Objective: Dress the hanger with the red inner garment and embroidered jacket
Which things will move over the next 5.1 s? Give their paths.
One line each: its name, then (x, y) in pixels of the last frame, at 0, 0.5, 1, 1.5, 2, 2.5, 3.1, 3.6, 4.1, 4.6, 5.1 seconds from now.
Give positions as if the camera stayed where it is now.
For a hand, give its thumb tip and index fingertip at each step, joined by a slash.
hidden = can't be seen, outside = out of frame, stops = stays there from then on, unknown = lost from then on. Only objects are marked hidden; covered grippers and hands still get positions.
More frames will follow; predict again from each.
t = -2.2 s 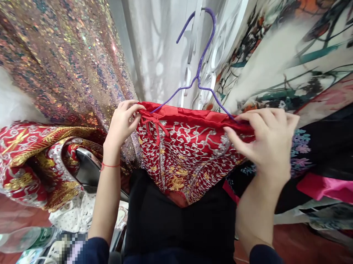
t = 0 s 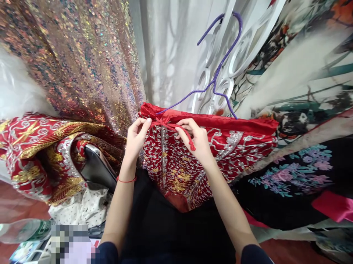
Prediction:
red jacket with gold embroidery: (50, 154) (50, 154) (50, 154) (50, 154) (50, 154) (50, 154) (47, 156) (47, 172) (89, 145) (124, 149) (126, 147)
red inner garment with silver embroidery: (193, 155) (192, 156) (192, 156) (190, 156) (192, 153) (192, 157) (193, 170) stops
left hand: (152, 120)/(149, 129) (146, 119)/(143, 119) (145, 112)/(144, 116) (148, 107)/(145, 117) (146, 100)/(145, 113) (150, 107)/(148, 114) (59, 174)/(11, 157) outside (22, 153)/(23, 132) (112, 86)/(111, 91) (136, 88)/(132, 86)
right hand: (177, 129)/(177, 127) (183, 132)/(178, 133) (191, 124)/(186, 124) (250, 116)/(252, 121) (264, 117)/(262, 125) (259, 120)/(254, 126) (200, 126)/(197, 112) (66, 200)/(28, 193) (95, 138)/(77, 119) (107, 101)/(112, 99) (137, 127)/(146, 108)

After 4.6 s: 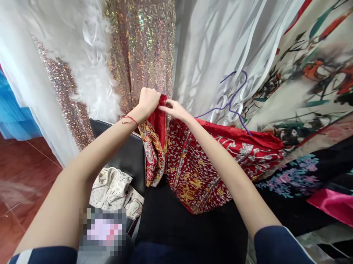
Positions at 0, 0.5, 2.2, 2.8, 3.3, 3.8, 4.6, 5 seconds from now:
red jacket with gold embroidery: (154, 143) (155, 143) (177, 142) (181, 138) (176, 141) (169, 146) (169, 144) (184, 143)
red inner garment with silver embroidery: (207, 163) (210, 162) (230, 172) (234, 176) (236, 178) stops
left hand: (160, 98)/(157, 101) (173, 101)/(169, 99) (213, 102)/(212, 105) (216, 102)/(212, 106) (193, 119)/(189, 112) (181, 139)/(173, 133) (172, 130)/(166, 122) (231, 150)/(215, 147)
right hand: (157, 106)/(158, 106) (170, 127)/(176, 115) (228, 123)/(234, 125) (229, 128)/(235, 123) (278, 105)/(273, 106) (254, 129)/(252, 129) (288, 132)/(282, 132) (303, 133)/(289, 134)

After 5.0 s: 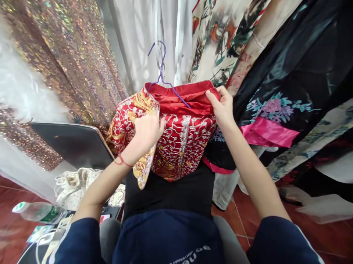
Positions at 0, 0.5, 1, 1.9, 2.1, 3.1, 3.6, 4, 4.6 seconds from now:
red jacket with gold embroidery: (132, 125) (144, 120) (154, 126) (173, 127) (170, 132) (162, 128) (162, 129) (163, 125) (165, 129)
red inner garment with silver embroidery: (179, 143) (179, 144) (169, 169) stops
left hand: (165, 118)/(157, 120) (197, 113)/(194, 112) (191, 122)/(188, 115) (174, 119)/(175, 115) (166, 122)/(166, 123) (149, 138)/(149, 142) (147, 124)/(143, 119) (136, 96)/(137, 100) (131, 104)/(131, 110)
right hand: (207, 90)/(205, 94) (209, 108)/(208, 112) (194, 121)/(196, 120) (194, 94)/(206, 101) (190, 106)/(195, 110) (189, 100)/(188, 98) (169, 116)/(165, 100) (177, 85)/(173, 84) (180, 107)/(181, 97)

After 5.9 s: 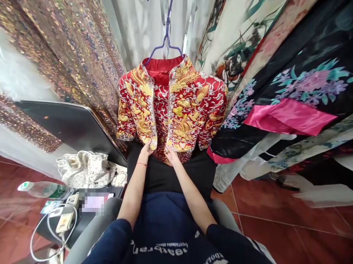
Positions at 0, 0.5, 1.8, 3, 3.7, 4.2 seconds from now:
right hand: (166, 144)/(166, 144) (167, 146)/(169, 144) (166, 155)/(168, 152) (168, 153)/(171, 152) (164, 154)/(165, 160) (165, 153)/(167, 158)

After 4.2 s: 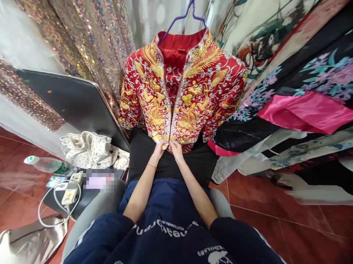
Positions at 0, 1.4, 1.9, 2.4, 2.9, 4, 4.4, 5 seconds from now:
red jacket with gold embroidery: (179, 92) (180, 95) (179, 92) (181, 90) (180, 91) (180, 79) (179, 78) (177, 74)
right hand: (169, 141)/(170, 145) (167, 126)/(164, 128) (168, 116)/(166, 121) (170, 114)/(168, 121) (170, 111)/(168, 117) (173, 86)/(173, 91) (172, 84)/(172, 91) (176, 63)/(176, 70)

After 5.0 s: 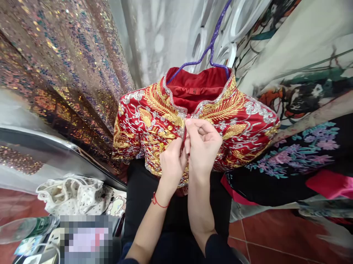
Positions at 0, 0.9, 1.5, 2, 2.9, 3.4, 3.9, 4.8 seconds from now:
red jacket with gold embroidery: (188, 125) (188, 131) (187, 129) (183, 125) (188, 129) (193, 130) (190, 127) (191, 130)
left hand: (184, 146)/(184, 151) (158, 96)/(155, 88) (152, 91)/(141, 108) (152, 95)/(141, 111) (152, 103)/(147, 114) (181, 145)/(171, 154) (172, 165)/(172, 171) (180, 158)/(167, 142)
right hand: (188, 121)/(187, 126) (228, 108)/(241, 96) (240, 101)/(242, 121) (241, 103)/(240, 107) (189, 122)/(185, 134) (180, 160)/(179, 170) (173, 164)/(172, 171) (215, 110)/(218, 102)

